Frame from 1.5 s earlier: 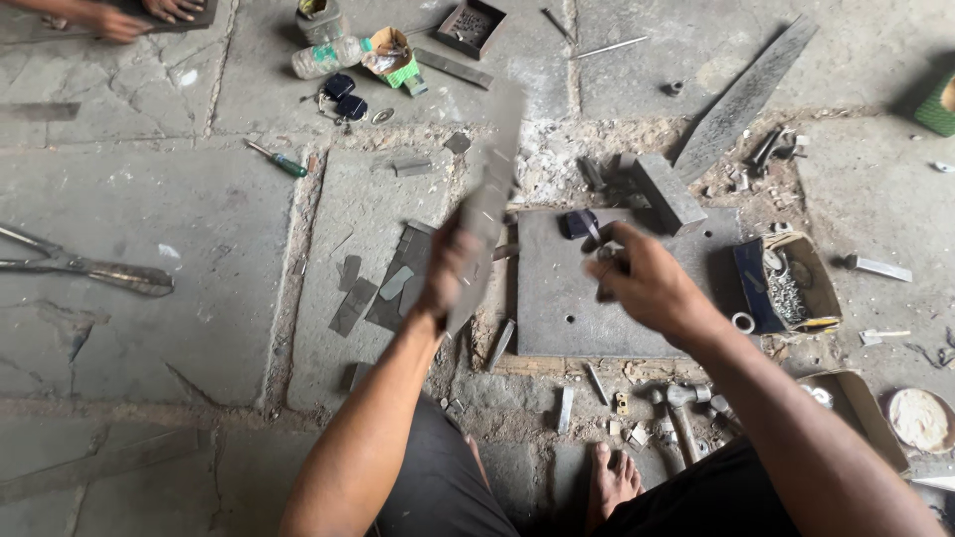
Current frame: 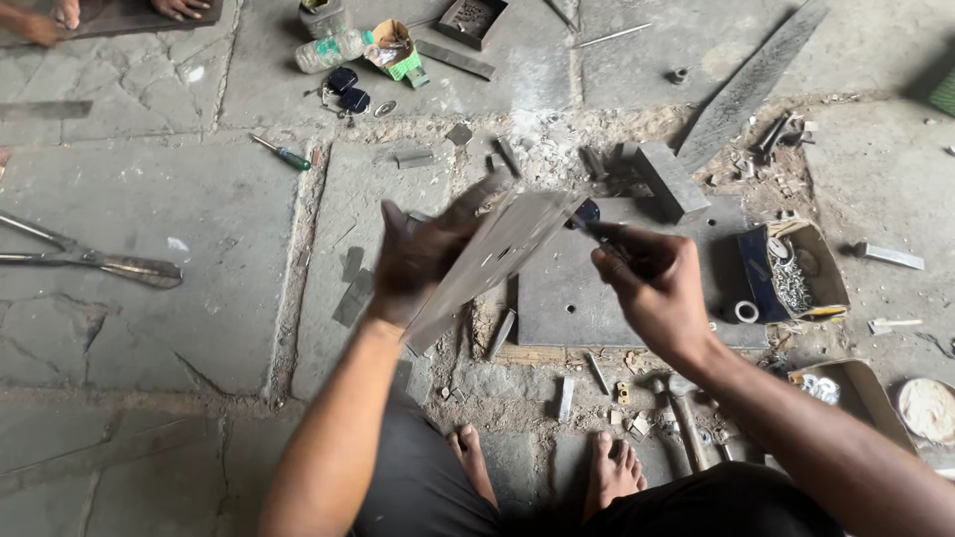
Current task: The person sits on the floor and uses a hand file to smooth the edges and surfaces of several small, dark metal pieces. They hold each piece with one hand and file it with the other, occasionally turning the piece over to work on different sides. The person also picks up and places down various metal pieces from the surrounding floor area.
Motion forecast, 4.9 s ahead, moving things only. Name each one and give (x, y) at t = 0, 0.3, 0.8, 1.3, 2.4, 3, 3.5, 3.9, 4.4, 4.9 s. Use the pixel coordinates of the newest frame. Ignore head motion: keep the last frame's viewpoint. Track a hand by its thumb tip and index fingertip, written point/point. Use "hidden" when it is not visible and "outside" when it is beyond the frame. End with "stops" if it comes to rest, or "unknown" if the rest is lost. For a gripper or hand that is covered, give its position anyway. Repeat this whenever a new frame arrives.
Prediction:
flat dark metal plate: (489, 265) (549, 274) (552, 282) (541, 265) (539, 251) (529, 288) (552, 308) (550, 317) (610, 286) (560, 287)
T-handle tap wrench: (609, 243) (594, 276) (602, 307) (583, 278) (587, 283) (603, 293) (620, 294) (613, 287) (646, 323) (614, 302)
left hand: (383, 208)/(498, 175) (546, 313)/(547, 238) (539, 296)/(543, 286) (526, 281)/(521, 279) (522, 280)/(526, 266) (546, 314)/(543, 243) (574, 341)/(542, 252) (573, 327)/(563, 266) (599, 357)/(602, 273) (567, 342)/(544, 264)
right hand: (605, 259)/(597, 239) (605, 298)/(583, 260) (598, 309)/(597, 280) (582, 287)/(570, 267) (592, 283)/(594, 291) (667, 296)/(660, 257) (656, 276)/(627, 273) (626, 319)/(625, 274) (671, 288)/(639, 299) (644, 283)/(618, 294)

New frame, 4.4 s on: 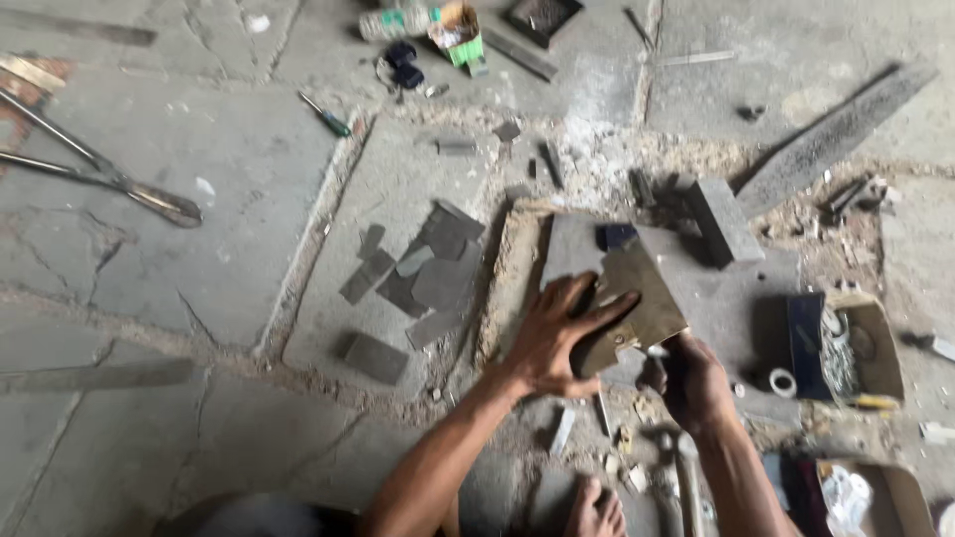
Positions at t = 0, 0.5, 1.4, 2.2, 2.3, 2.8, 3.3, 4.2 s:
flat dark metal plate: (627, 310) (572, 301) (547, 344) (587, 323) (557, 321) (541, 328) (544, 326) (556, 320)
T-handle tap wrench: (657, 354) (628, 326) (615, 326) (627, 357) (620, 329) (609, 317) (607, 312) (608, 340)
left hand: (600, 380)/(621, 296) (569, 360)/(561, 275) (554, 364)/(577, 303) (572, 380)/(580, 294) (570, 367)/(566, 284) (557, 359)/(556, 281) (561, 352)/(566, 279) (569, 369)/(563, 286)
right hand: (691, 324)/(654, 327) (663, 314)/(633, 318) (638, 377)/(645, 321) (670, 331)/(643, 331) (680, 344)/(670, 315) (651, 348)/(645, 308) (643, 331)/(649, 303) (648, 306)/(626, 318)

